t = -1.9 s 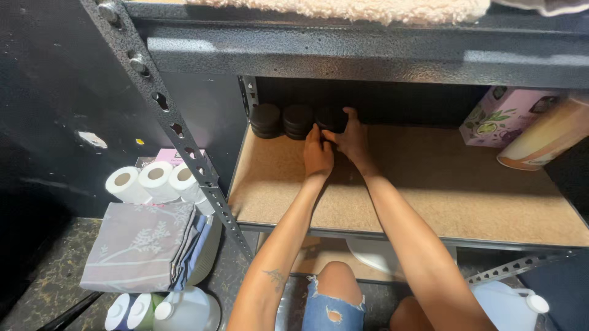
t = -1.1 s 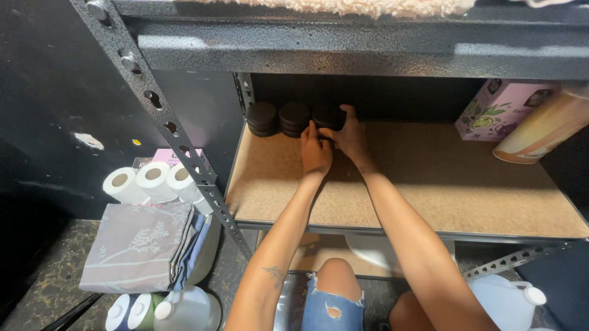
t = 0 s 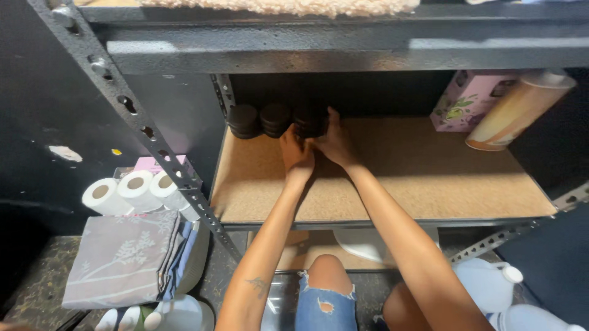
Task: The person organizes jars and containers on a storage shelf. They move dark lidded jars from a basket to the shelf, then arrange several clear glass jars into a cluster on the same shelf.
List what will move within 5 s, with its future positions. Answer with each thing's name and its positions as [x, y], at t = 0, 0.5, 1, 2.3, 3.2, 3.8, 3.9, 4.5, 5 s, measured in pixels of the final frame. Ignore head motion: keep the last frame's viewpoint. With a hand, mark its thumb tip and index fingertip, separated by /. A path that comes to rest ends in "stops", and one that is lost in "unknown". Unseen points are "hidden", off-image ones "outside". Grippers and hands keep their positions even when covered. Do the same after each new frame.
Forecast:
round black jar: hidden hidden outside outside outside [421, 233] [385, 218] [244, 162] [230, 148]
left hand: [310, 139]/[293, 122] [369, 205]/[366, 170] [544, 313]/[553, 267] outside outside [413, 265]/[409, 207] [379, 248]/[371, 194] [235, 174]/[222, 153] [224, 160]/[208, 139]
right hand: [307, 137]/[329, 105] [375, 210]/[393, 164] outside outside outside [420, 265]/[425, 210] [385, 250]/[389, 198] [243, 181]/[252, 145] [228, 160]/[240, 132]

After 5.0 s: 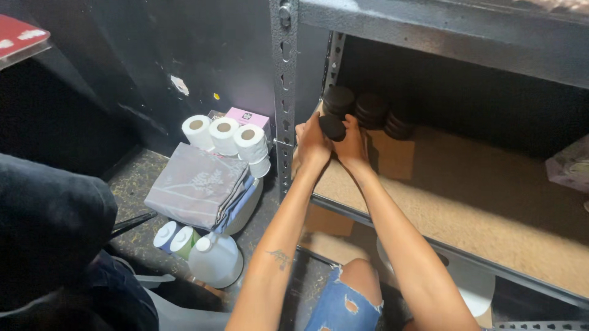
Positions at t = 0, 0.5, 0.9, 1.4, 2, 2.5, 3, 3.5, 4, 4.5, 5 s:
round black jar: hidden hidden hidden hidden outside outside outside outside outside outside [490, 254]
left hand: [324, 136]/[317, 112] [323, 136]/[314, 111] [321, 135]/[313, 112] [358, 167]/[352, 140] outside outside outside outside outside outside [481, 283]/[482, 227]
right hand: [327, 137]/[346, 114] [327, 135]/[345, 113] [331, 139]/[350, 114] [381, 192]/[408, 154] outside outside outside outside outside outside [475, 284]/[500, 238]

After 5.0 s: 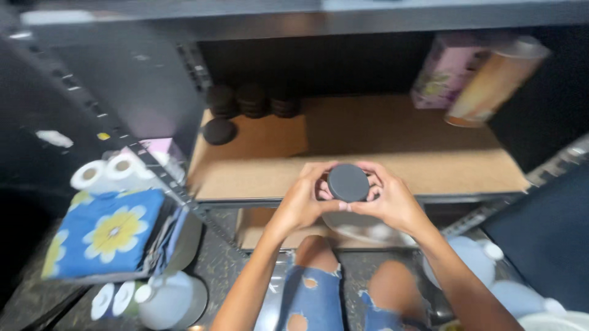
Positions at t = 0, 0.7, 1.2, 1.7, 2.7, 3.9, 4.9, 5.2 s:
round black jar: [348, 183] [219, 127] [212, 123] [213, 124] [209, 129] stops
left hand: [342, 209]/[335, 164] [203, 141]/[192, 119] [198, 139]/[187, 119] [199, 139]/[188, 120] [323, 192]/[316, 168] outside outside outside/[577, 304]
right hand: [348, 212]/[358, 167] [214, 145]/[222, 114] [205, 138]/[216, 111] [207, 139]/[217, 113] [343, 218]/[359, 174] outside outside outside

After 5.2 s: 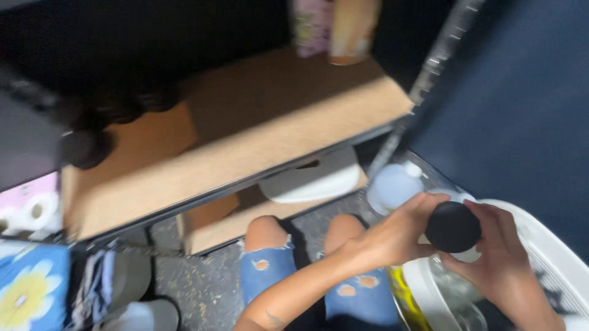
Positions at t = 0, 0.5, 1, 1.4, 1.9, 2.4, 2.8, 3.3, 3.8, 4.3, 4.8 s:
round black jar: [453, 227] [233, 164] [126, 136] [88, 128] [87, 125] [86, 127] [87, 128] [81, 137] stops
left hand: [438, 254]/[450, 201] [208, 208]/[182, 160] [92, 164]/[64, 146] [39, 155]/[16, 142] [42, 150]/[21, 140] [43, 149]/[26, 141] [42, 152]/[19, 143] [142, 166]/[130, 140] [358, 210]/[373, 174] [506, 296]/[522, 285] [501, 287]/[514, 285]
right hand: [446, 257]/[468, 203] [225, 201]/[215, 147] [103, 171]/[106, 127] [70, 150]/[69, 116] [63, 149]/[68, 112] [57, 151]/[60, 114] [60, 153]/[65, 113] [153, 179]/[155, 129] [408, 225]/[429, 182] [517, 308]/[530, 289] [505, 319]/[523, 299]

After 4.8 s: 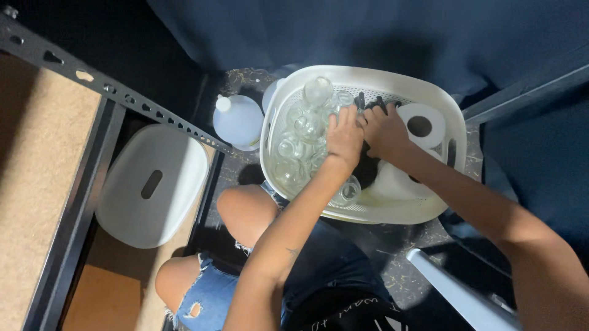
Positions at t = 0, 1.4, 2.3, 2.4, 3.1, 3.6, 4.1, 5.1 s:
round black jar: [364, 134] [41, 300] outside outside outside outside stops
left hand: [353, 131]/[357, 121] outside outside outside outside outside [205, 237]/[192, 191] [347, 178]/[352, 158]
right hand: [372, 151]/[369, 125] [83, 329]/[15, 262] outside outside outside outside [248, 202]/[229, 156] [354, 179]/[362, 171]

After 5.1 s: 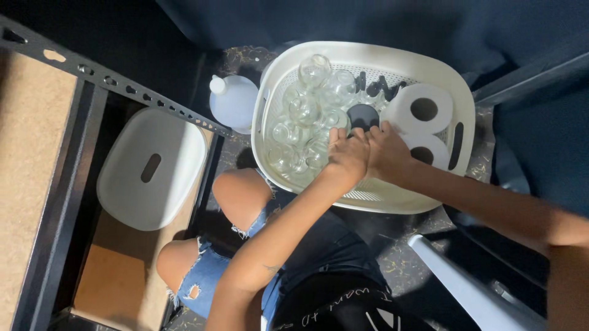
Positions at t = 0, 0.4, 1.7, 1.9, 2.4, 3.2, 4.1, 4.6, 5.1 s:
round black jar: [367, 154] [367, 150] outside outside outside outside outside hidden hidden
left hand: [355, 161]/[360, 139] [356, 160]/[356, 125] outside outside outside outside outside [287, 210]/[279, 156] [358, 127]/[361, 117]
right hand: [362, 161]/[371, 153] [373, 153]/[369, 129] outside outside outside outside [65, 318]/outside [316, 173]/[313, 128] [375, 131]/[378, 118]

